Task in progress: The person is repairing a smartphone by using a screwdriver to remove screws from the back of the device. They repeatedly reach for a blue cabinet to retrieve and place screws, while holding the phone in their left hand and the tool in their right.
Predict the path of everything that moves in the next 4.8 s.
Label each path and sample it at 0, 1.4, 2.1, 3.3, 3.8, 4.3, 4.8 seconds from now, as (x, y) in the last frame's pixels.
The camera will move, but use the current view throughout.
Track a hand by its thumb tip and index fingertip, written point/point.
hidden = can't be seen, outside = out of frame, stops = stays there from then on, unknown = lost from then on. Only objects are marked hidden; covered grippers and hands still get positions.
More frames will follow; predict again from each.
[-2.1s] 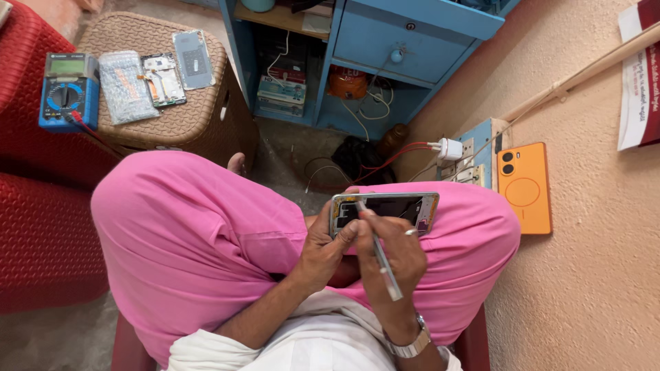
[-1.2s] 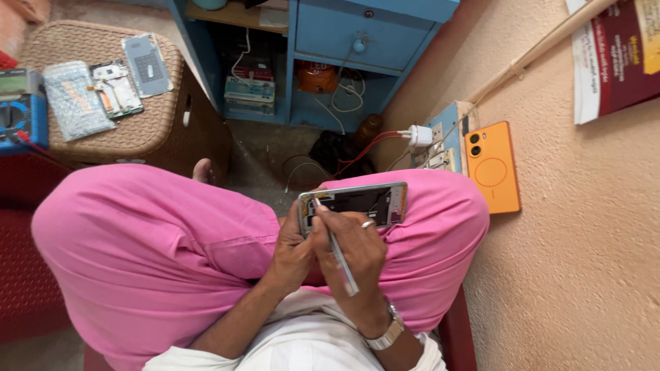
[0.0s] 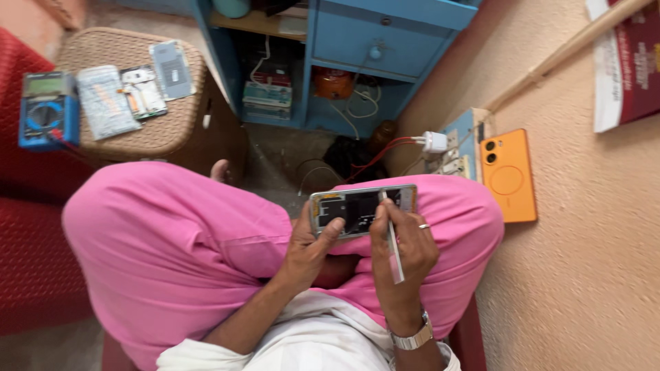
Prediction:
smartphone with back cover removed: (363, 210) (363, 202) (364, 200) (338, 234) (339, 235) (302, 220) (296, 221)
metal tweezers: (393, 239) (379, 241) (438, 251) (317, 232) (338, 227) (414, 179) outside
left hand: (339, 222)/(338, 203) (337, 211)/(336, 192) (338, 221)/(330, 210) (336, 215)/(332, 178) (337, 219)/(329, 181) (272, 186)/(302, 168) (263, 200)/(288, 178)
right hand: (381, 209)/(385, 205) (396, 191)/(399, 187) (448, 200)/(438, 196) (340, 208)/(342, 196) (354, 201)/(355, 191) (466, 140)/(436, 173) outside

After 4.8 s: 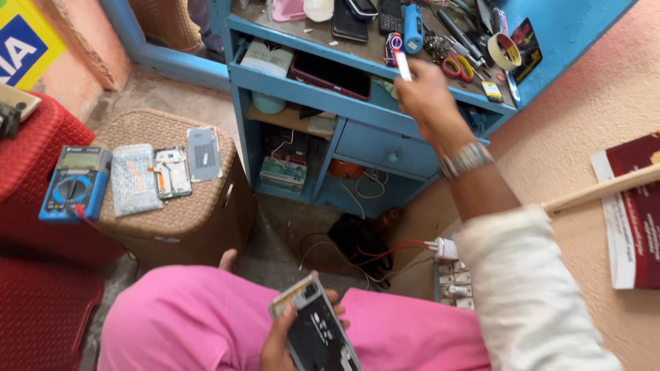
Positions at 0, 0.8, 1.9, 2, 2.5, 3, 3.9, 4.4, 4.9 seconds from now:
smartphone with back cover removed: (315, 330) (291, 328) (318, 300) (312, 302) (304, 268) (253, 289) (268, 273) (273, 273) (272, 269)
metal tweezers: (402, 64) (359, 43) stops
light blue handheld gadget: (412, 28) (412, 28) (412, 28) (412, 28) (412, 28) (412, 28) (412, 28) (412, 28) (395, 14)
left hand: (285, 304)/(310, 279) (242, 310)/(258, 273) (289, 270)/(337, 257) (283, 274)/(329, 256) (275, 225)/(320, 225) (238, 254)/(280, 254) (250, 263)/(287, 257) (256, 263)/(291, 255) (257, 261)/(289, 248)
right hand: (396, 84)/(393, 82) (343, 285)/(329, 267) (415, 268)/(406, 244) (425, 290)/(417, 265) (433, 296)/(427, 274) (452, 133)/(445, 129) (425, 63)/(435, 49) (427, 79)/(430, 80) (401, 53)/(406, 32)

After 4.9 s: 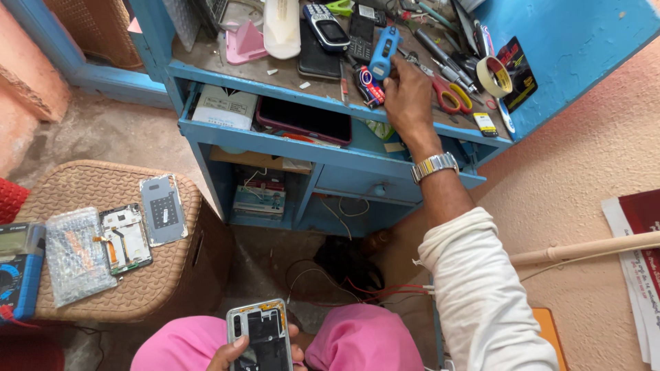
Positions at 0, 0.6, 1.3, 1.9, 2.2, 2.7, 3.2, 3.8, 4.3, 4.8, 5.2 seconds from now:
silver precision screwdriver: (452, 75) (452, 75) (452, 75) (452, 75) (452, 75) (452, 75) (452, 75) (452, 75) (452, 75) (454, 78) (512, 52)
red and blue glue packet: (368, 87) (370, 65) (351, 71) stops
left hand: (241, 337)/(277, 310) (245, 338)/(288, 319) (246, 337)/(290, 318) (244, 340)/(288, 320) (244, 335)/(277, 311) (242, 337)/(274, 311) (243, 337)/(273, 308) (246, 336)/(285, 310) (242, 337)/(276, 304) (242, 336)/(283, 315) (245, 337)/(286, 315)
right hand: (387, 79)/(391, 55) (354, 79)/(382, 68) (411, 78)/(418, 67) (416, 78)/(420, 78) (412, 84)/(417, 84) (410, 93)/(404, 88) (423, 96)/(409, 93) (481, 91)/(482, 88) (460, 90)/(468, 93) (462, 92)/(471, 91) (529, 33)/(525, 47)

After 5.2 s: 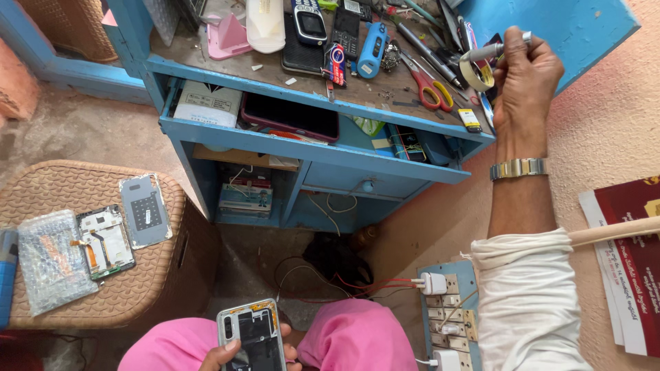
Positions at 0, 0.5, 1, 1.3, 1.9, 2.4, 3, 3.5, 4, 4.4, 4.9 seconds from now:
smartphone with back cover removed: (252, 342) (252, 344) (251, 344) (251, 345) (252, 345) (251, 346) outside outside outside stops
silver precision screwdriver: (497, 48) (410, 89) (416, 84) (413, 89) (409, 80) (410, 68) (372, 276) outside outside outside outside
left hand: (234, 340)/(275, 315) (235, 342)/(277, 319) (235, 342)/(265, 306) (235, 344)/(269, 310) (236, 344)/(272, 312) (235, 342)/(278, 318) (263, 342)/(248, 303) (314, 361)/(322, 363) (307, 349)/(318, 356) stops
right hand: (511, 31)/(508, 44) (392, 93)/(399, 98) (400, 91)/(396, 90) (403, 98)/(395, 92) (393, 90)/(404, 92) (400, 74)/(402, 78) (356, 269)/(356, 274) outside/(326, 367) (411, 361)/(387, 363) (388, 368)/(381, 355) outside/(369, 363)

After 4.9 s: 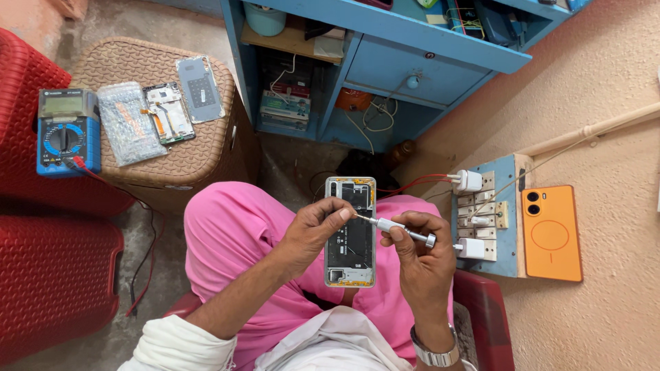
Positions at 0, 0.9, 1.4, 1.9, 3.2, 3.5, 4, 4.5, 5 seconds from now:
smartphone with back cover removed: (350, 232) (350, 232) (347, 227) (345, 225) (336, 208) stops
silver precision screwdriver: (398, 229) (394, 225) (381, 226) (366, 227) (357, 222) (352, 219) stops
left hand: (346, 212)/(355, 218) (343, 211)/(352, 215) (343, 218)/(316, 165) (341, 218)/(319, 167) (328, 214)/(309, 162) (325, 211)/(304, 160) (323, 208)/(300, 158) stops
right hand: (396, 232)/(407, 219) (391, 230)/(404, 216) (378, 230)/(389, 218) (359, 228)/(372, 216) (348, 223)/(359, 211) (342, 226)/(355, 208) (342, 224)/(361, 196) (342, 225)/(356, 201) (345, 222)/(353, 198)

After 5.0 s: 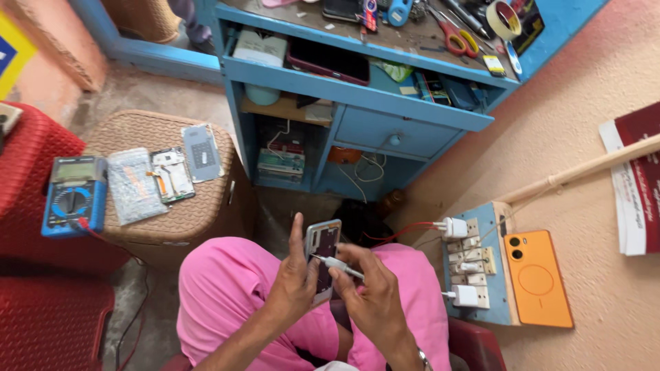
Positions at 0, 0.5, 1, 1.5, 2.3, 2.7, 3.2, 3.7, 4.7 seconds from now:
smartphone with back cover removed: (322, 258) (321, 262) (323, 262) (323, 257) (317, 254) (309, 250) (308, 261) (265, 234) (294, 258)
silver precision screwdriver: (339, 266) (337, 267) (340, 270) (349, 258) (430, 193) (413, 195) (378, 209) (415, 194) (406, 196)
left hand: (314, 264)/(292, 218) (315, 263)/(295, 218) (317, 267)/(300, 219) (316, 260)/(299, 215) (306, 232)/(291, 206) (291, 223)/(302, 219) (288, 230)/(321, 219) (242, 214)/(266, 195) (274, 230)/(305, 225)
right hand: (334, 273)/(341, 250) (329, 268)/(337, 254) (332, 268)/(339, 262) (344, 262)/(349, 256) (443, 196)/(427, 200) (423, 203)/(411, 204) (384, 212)/(376, 213) (423, 196)/(414, 194) (410, 198)/(401, 196)

